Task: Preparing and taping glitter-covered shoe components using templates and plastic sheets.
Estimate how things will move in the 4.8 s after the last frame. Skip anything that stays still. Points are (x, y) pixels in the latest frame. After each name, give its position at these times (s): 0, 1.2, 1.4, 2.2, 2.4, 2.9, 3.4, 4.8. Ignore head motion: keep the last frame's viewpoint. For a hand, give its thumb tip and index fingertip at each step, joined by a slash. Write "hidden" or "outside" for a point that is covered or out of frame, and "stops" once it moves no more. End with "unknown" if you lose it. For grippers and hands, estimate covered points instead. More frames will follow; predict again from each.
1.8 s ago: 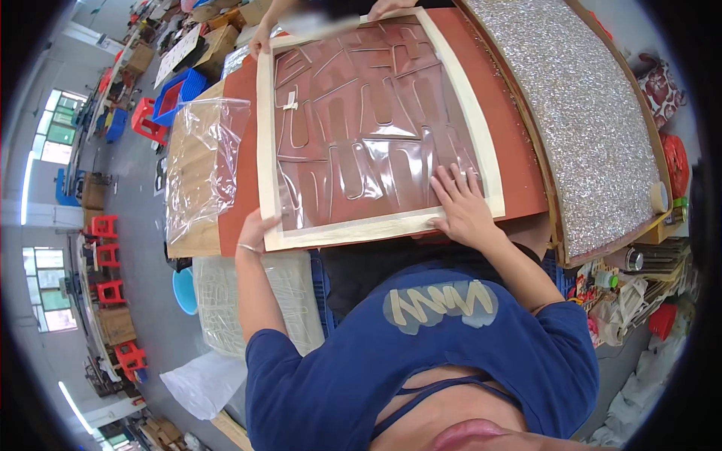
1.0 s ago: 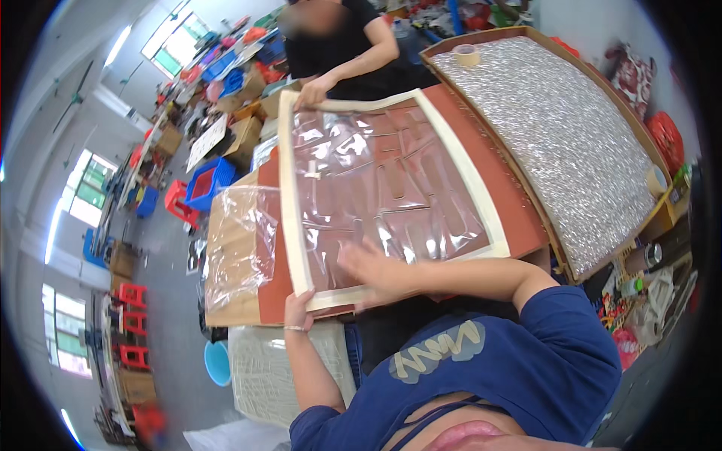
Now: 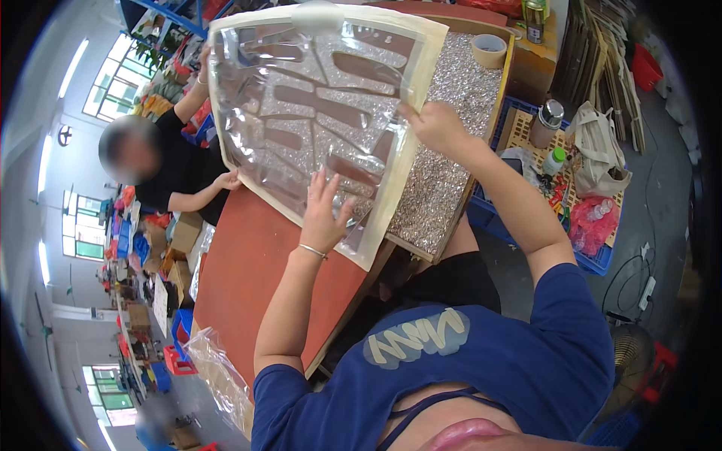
clear plastic template sheet with masking-tape border: (314, 113) (372, 120) stops
roll of beige masking tape: (489, 51) (441, 63) (416, 90) (424, 63) (406, 69) (409, 55) (376, 61) (360, 71)
left hand: (353, 202)/(339, 177) (414, 187)/(410, 156) unknown
right hand: (396, 112)/(416, 129) (449, 77)/(451, 75) (431, 97)/(436, 97) (427, 78)/(438, 77) (421, 76)/(416, 59) (409, 74)/(410, 54) (382, 69)/(387, 54) (377, 74)/(368, 52)

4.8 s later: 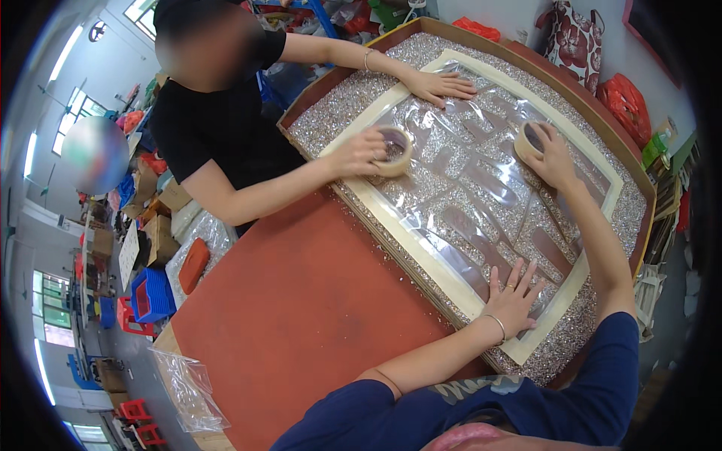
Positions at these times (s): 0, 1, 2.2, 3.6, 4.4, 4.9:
roll of beige masking tape: (532, 142) (533, 106) (509, 120) (487, 178) (536, 221) (607, 196)
right hand: (535, 150)/(541, 119) (514, 117)/(526, 100) (502, 135)/(513, 106) (488, 181)/(488, 144) (532, 222)/(538, 196) (593, 208)/(613, 180)

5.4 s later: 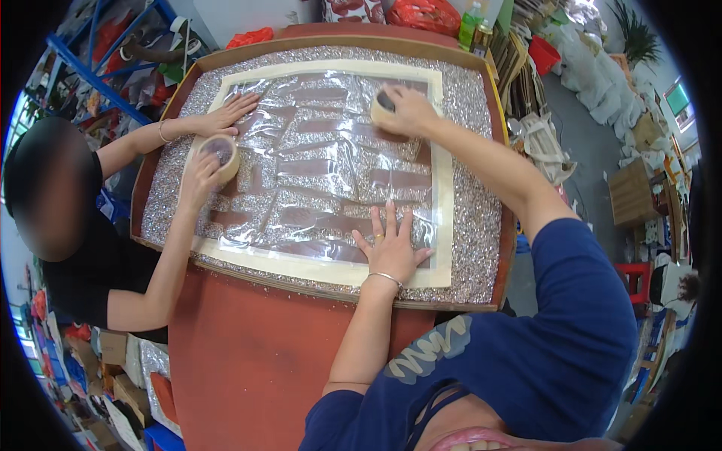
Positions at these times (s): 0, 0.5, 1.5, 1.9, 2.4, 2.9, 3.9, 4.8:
roll of beige masking tape: (387, 108) (370, 95) (381, 176) (294, 168) (265, 197) (253, 209) (391, 194) (377, 205)
right hand: (381, 122)/(388, 83) (367, 115)/(366, 77) (389, 195)/(362, 156) (307, 190)/(277, 154) (284, 216)/(249, 187) (272, 225)/(235, 201) (403, 213)/(365, 179) (388, 216)/(367, 174)

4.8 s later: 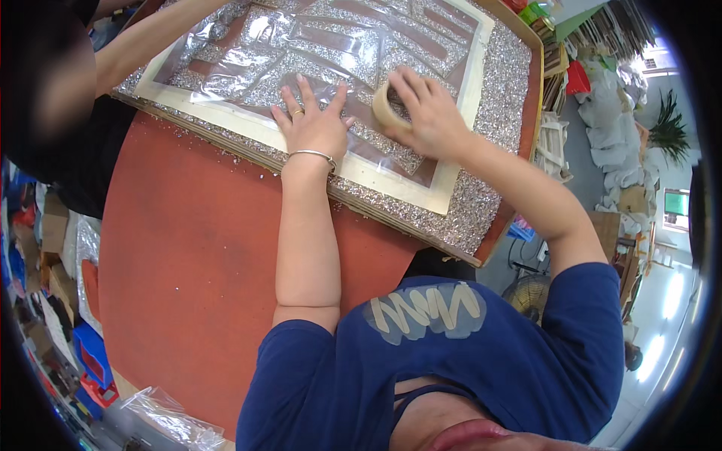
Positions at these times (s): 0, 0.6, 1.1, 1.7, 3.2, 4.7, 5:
roll of beige masking tape: (395, 107) (427, 63) (413, 41) (431, 111) (403, 57) (508, 22) (451, 6)
left hand: (350, 118)/(342, 84) (368, 143)/(336, 85) (421, 175)/(428, 146) (418, 183)/(433, 153) (433, 180)/(432, 143) stops
right hand: (400, 125)/(400, 71) (414, 86)/(426, 48) (394, 60)/(402, 29) (423, 127)/(407, 87) (401, 64)/(407, 38) (529, 24)/(506, 12) (476, 8)/outside

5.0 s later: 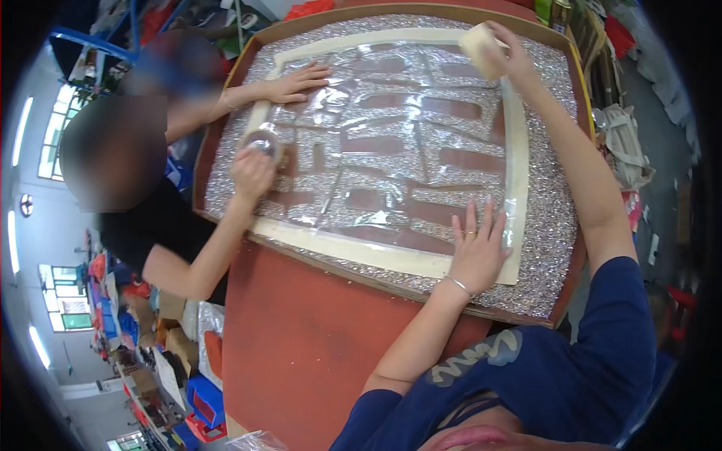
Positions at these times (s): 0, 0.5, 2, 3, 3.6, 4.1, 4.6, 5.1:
roll of beige masking tape: (483, 50) (485, 65) (419, 55) (415, 141) (365, 124) (345, 182) (475, 211) (485, 224)
right hand: (504, 42)/(498, 29) (483, 82)/(479, 47) (418, 69)/(415, 42) (422, 152)/(408, 121) (373, 152)/(355, 119) (356, 201)/(332, 171) (472, 224)/(456, 193) (488, 238)/(461, 208)

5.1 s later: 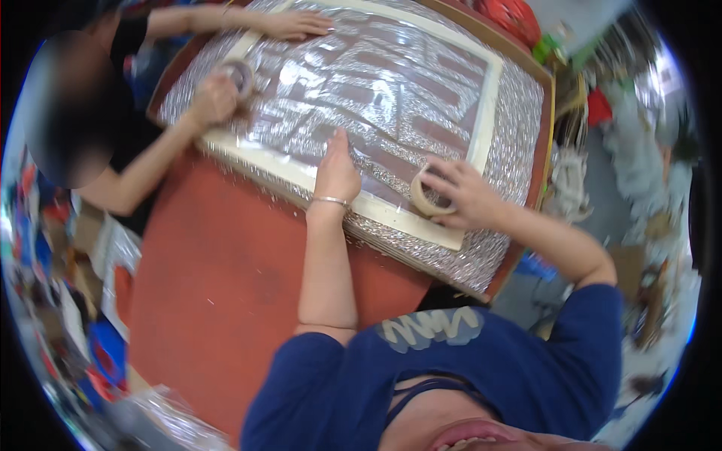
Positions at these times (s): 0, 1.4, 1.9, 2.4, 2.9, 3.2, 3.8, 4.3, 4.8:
roll of beige masking tape: (435, 191) (397, 145) (415, 142) (416, 109) (445, 47) (408, 29) (416, 56) (420, 54) (434, 52)
left hand: (351, 162)/(341, 128) (382, 152)/(355, 126) unknown
right hand: (433, 206)/(418, 169) (400, 169)/(384, 130) (426, 139)/(422, 105) (421, 122)/(421, 87) (426, 60)/(436, 42) (393, 44)/(402, 23) (413, 67)/(414, 38) (409, 66)/(417, 40) (423, 64)/(431, 44)

